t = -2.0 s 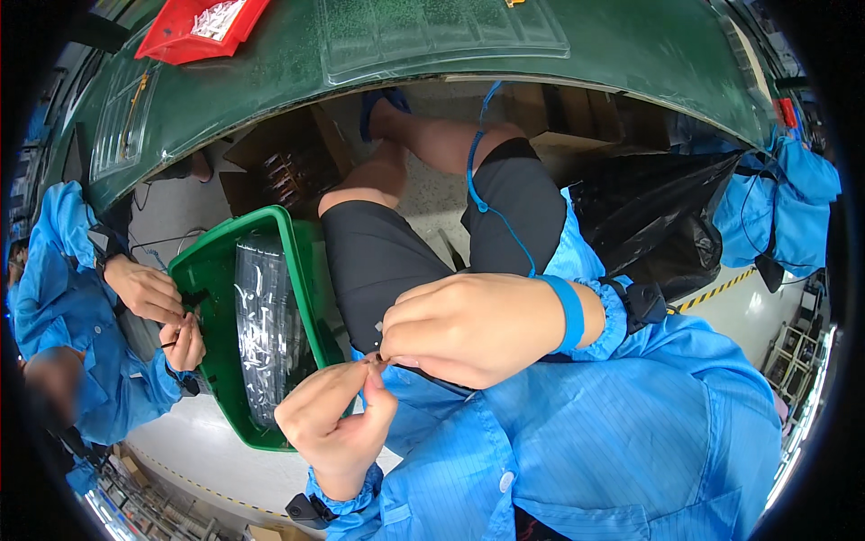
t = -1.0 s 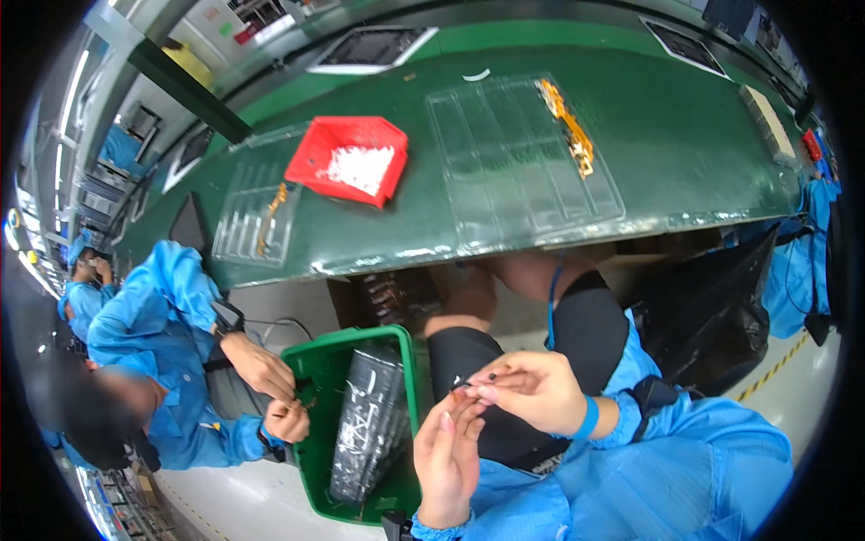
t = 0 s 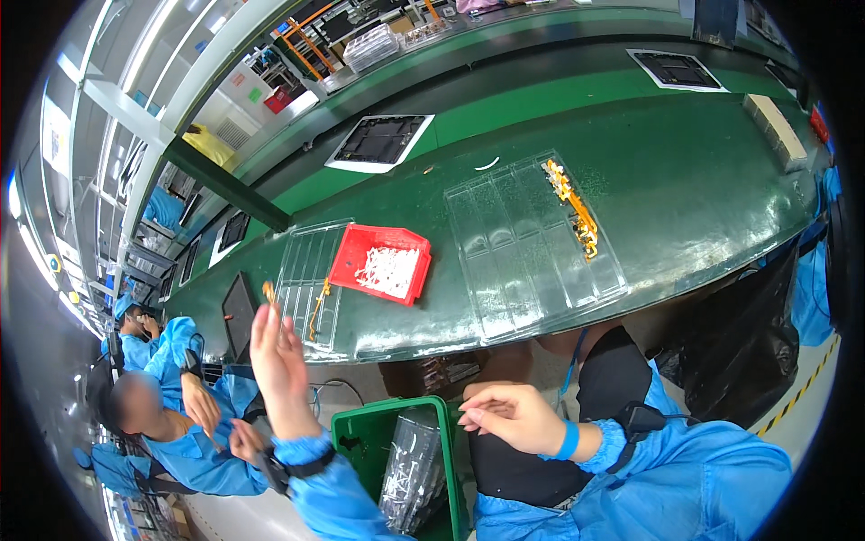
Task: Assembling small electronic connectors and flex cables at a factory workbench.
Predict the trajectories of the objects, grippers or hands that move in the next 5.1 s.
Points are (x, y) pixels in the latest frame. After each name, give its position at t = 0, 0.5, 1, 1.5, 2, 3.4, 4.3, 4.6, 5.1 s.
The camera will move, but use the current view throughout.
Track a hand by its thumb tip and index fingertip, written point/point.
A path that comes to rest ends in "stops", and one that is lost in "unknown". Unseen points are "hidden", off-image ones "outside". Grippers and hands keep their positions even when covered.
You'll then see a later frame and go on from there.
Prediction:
orange flex cable: (270, 293) (318, 227) (336, 234) hidden hidden hidden hidden hidden hidden
orange flex cable: hidden hidden hidden hidden hidden (559, 215) (464, 387) (494, 476) (485, 505)
left hand: (268, 316)/(265, 305) (298, 239)/(298, 235) (325, 249)/(322, 246) (235, 265)/(235, 256) (583, 272)/(578, 251) (567, 238)/(557, 237) (450, 380)/(456, 380) (469, 495)/(481, 494) (445, 527)/(456, 529)
right hand: (474, 417)/(460, 407) (535, 362)/(528, 353) (556, 354)/(548, 349) (614, 269)/(612, 244) (611, 270)/(613, 231) (598, 269)/(596, 237) (625, 313)/(621, 310) (528, 438)/(502, 460) (516, 479)/(511, 495)

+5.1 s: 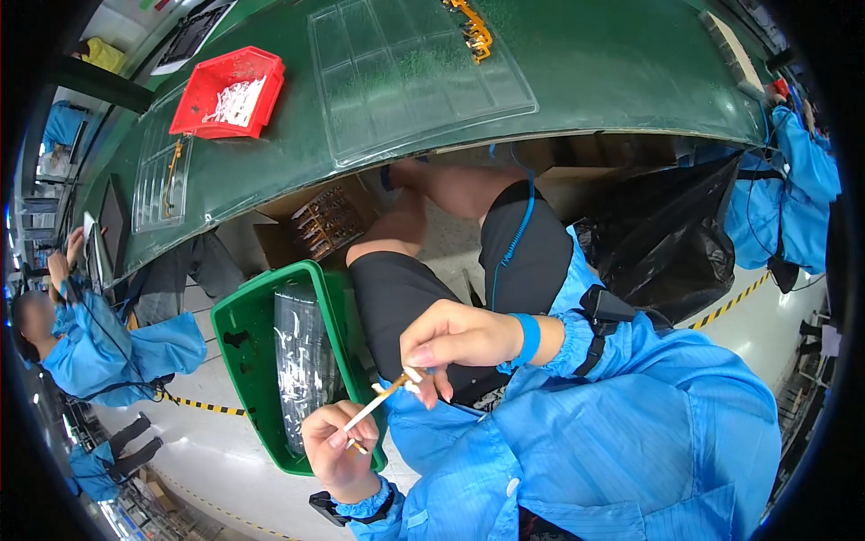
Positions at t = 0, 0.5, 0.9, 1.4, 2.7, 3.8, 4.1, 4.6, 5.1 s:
orange flex cable: (378, 399) (384, 395) (389, 390) (382, 386) (371, 389) (373, 390) (373, 393) (366, 394) (362, 404)
left hand: (335, 435)/(353, 435) (336, 410)/(347, 404) (388, 389)/(375, 389) (374, 384)/(369, 390) (376, 400)/(369, 404) (373, 399)/(367, 404) (334, 408)/(331, 415) (309, 432)/(300, 431) (360, 413)/(350, 405)
right hand: (411, 359)/(411, 383) (408, 370)/(407, 385) (395, 387)/(396, 390) (383, 377)/(391, 391) (367, 378)/(376, 397) (371, 382)/(377, 397) (372, 385)/(378, 396) (367, 381)/(372, 398) (372, 398)/(364, 401)

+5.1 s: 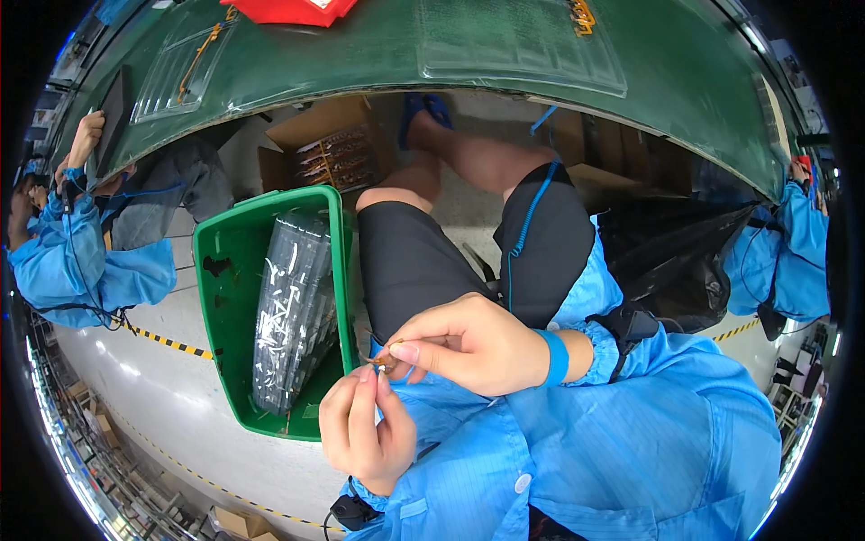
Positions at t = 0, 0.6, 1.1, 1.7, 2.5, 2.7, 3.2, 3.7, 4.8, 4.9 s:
orange flex cable: (383, 362) (398, 347) (396, 341) (407, 345) (408, 352) (409, 361) (412, 351) (425, 337) (421, 324) (407, 326)
left hand: (372, 373)/(367, 362) (392, 362)/(391, 350) (403, 362)/(398, 349) (411, 367)/(408, 355) (269, 390)/(263, 390) (324, 381)/(324, 347) (391, 359)/(397, 369) (408, 337)/(399, 328) (263, 382)/(264, 376) (282, 390)/(277, 392)
right hand: (404, 355)/(387, 359) (421, 353)/(408, 339) (425, 355)/(413, 339) (439, 360)/(425, 344) (423, 337)/(401, 340) (422, 342)/(403, 349) (436, 317)/(424, 303) (445, 355)/(436, 354) (441, 335)/(433, 330) (436, 336)/(428, 333)

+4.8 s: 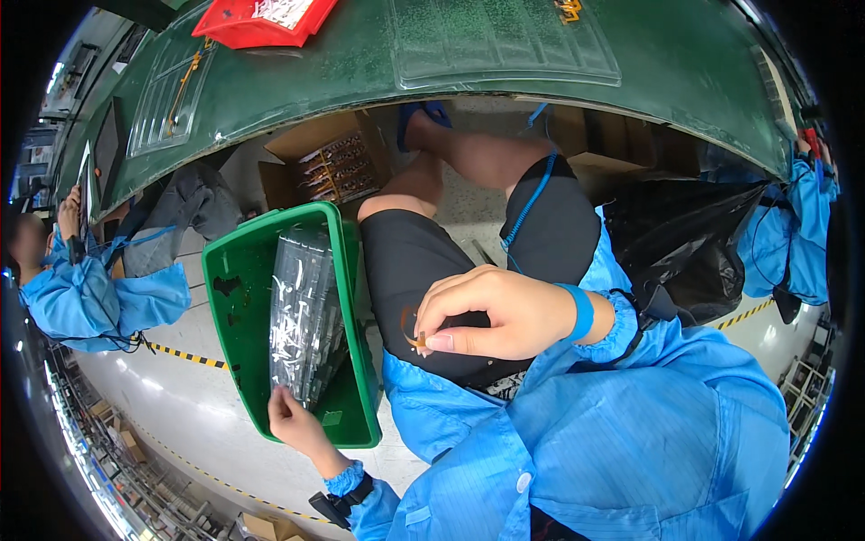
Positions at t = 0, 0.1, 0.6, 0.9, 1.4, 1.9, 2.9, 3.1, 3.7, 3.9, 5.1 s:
orange flex cable: (416, 339) (403, 343) (406, 387) (427, 371) (421, 374) (393, 347) (394, 342) (377, 340) (383, 334) (403, 329) (405, 307)
left hand: (279, 394)/(280, 389) (298, 400)/(294, 402) (379, 375)/(366, 332) (394, 368)/(407, 377) (410, 361)/(390, 342) (351, 332)/(335, 318) (256, 380)/(253, 367) (275, 406)/(271, 402) (375, 345)/(382, 335) (391, 339)/(393, 333) (396, 331)/(386, 317)
right hand: (436, 351)/(429, 345) (431, 351)/(424, 348) (445, 387)/(436, 381) (467, 368)/(460, 367) (421, 370)/(421, 359) (411, 344)/(411, 348) (419, 343)/(402, 345) (404, 342)/(386, 343) (411, 345)/(393, 342) (416, 344)/(416, 339) (427, 321)/(418, 316)

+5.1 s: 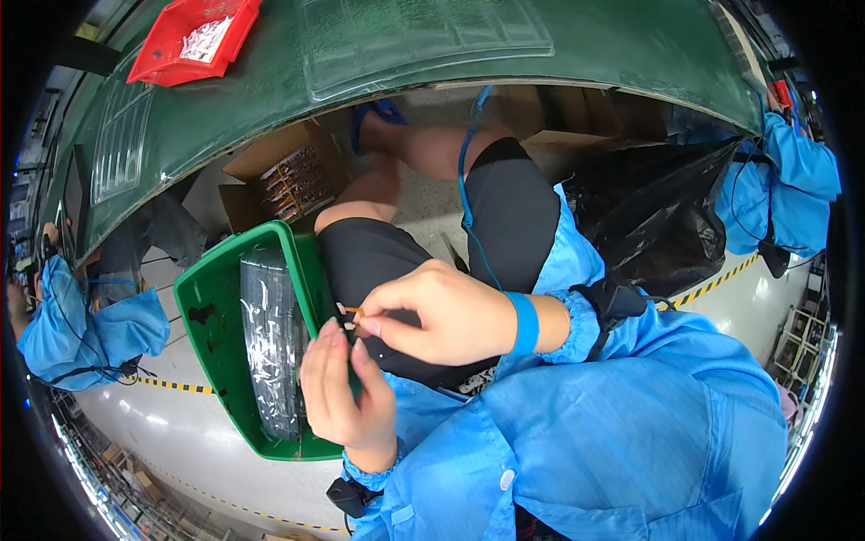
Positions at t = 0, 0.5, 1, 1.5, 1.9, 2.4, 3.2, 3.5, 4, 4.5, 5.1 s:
orange flex cable: (353, 318) (357, 329) (361, 316) (342, 278) (338, 307) (174, 240) (139, 127) (123, 148) (133, 141) stops
orange flex cable: hidden hidden hidden hidden hidden hidden hidden hidden hidden outside (307, 13)
left hand: (348, 342)/(336, 330) (353, 334)/(345, 325) (283, 355)/(285, 343) (296, 409)/(300, 425) (283, 335)/(301, 312) (161, 254)/(172, 232) (137, 120)/(142, 118) (122, 142)/(118, 144) (493, 13)/outside outside (164, 54)/(205, 42)
right hand: (376, 330)/(369, 325) (393, 345)/(382, 331) (384, 336)/(377, 332) (348, 293)/(335, 291) (350, 323)/(336, 310) (264, 309)/(257, 297) (352, 259)/(346, 259) (414, 227)/(412, 227) (524, 35)/(527, 14) (516, 34)/(519, 12) (574, 56)/(560, 52)

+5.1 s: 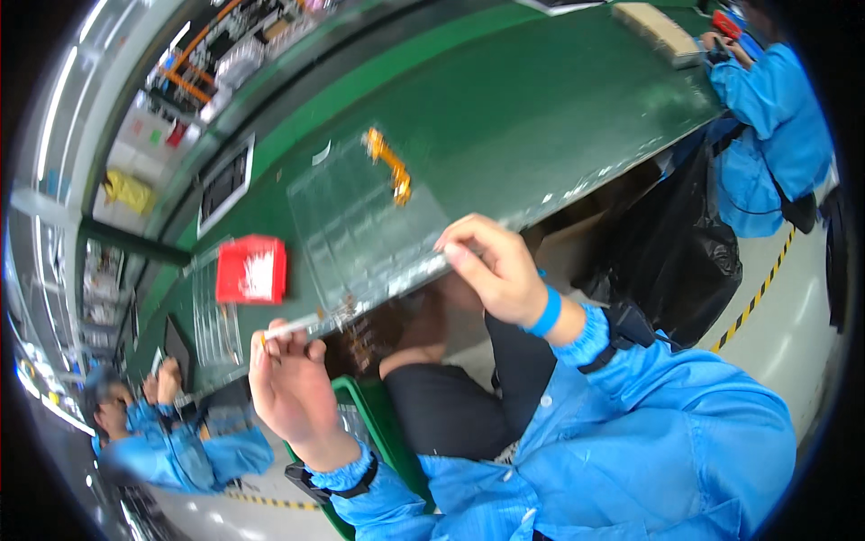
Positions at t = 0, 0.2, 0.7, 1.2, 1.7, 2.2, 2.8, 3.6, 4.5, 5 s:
orange flex cable: (297, 326) (344, 428) (361, 473) (377, 469) (386, 480) (398, 480) (398, 478) (371, 477) (385, 473) (381, 481)
left hand: (256, 356)/(268, 350) (309, 442)/(319, 441) (334, 498)/(347, 499) (338, 501)/(317, 499) (391, 480)/(383, 480) (399, 483)/(394, 480) (404, 487)/(395, 489) (344, 509)/(334, 497) (390, 483)/(384, 487) (368, 489)/(365, 492)
right hand: (448, 253)/(445, 249) (410, 400)/(392, 424) (384, 443)/(374, 454) (388, 467)/(387, 467) (391, 483)/(402, 480) (401, 478)/(415, 482) (397, 471)/(408, 481) (367, 467)/(377, 479) (382, 466)/(391, 478) (381, 472)/(393, 478)

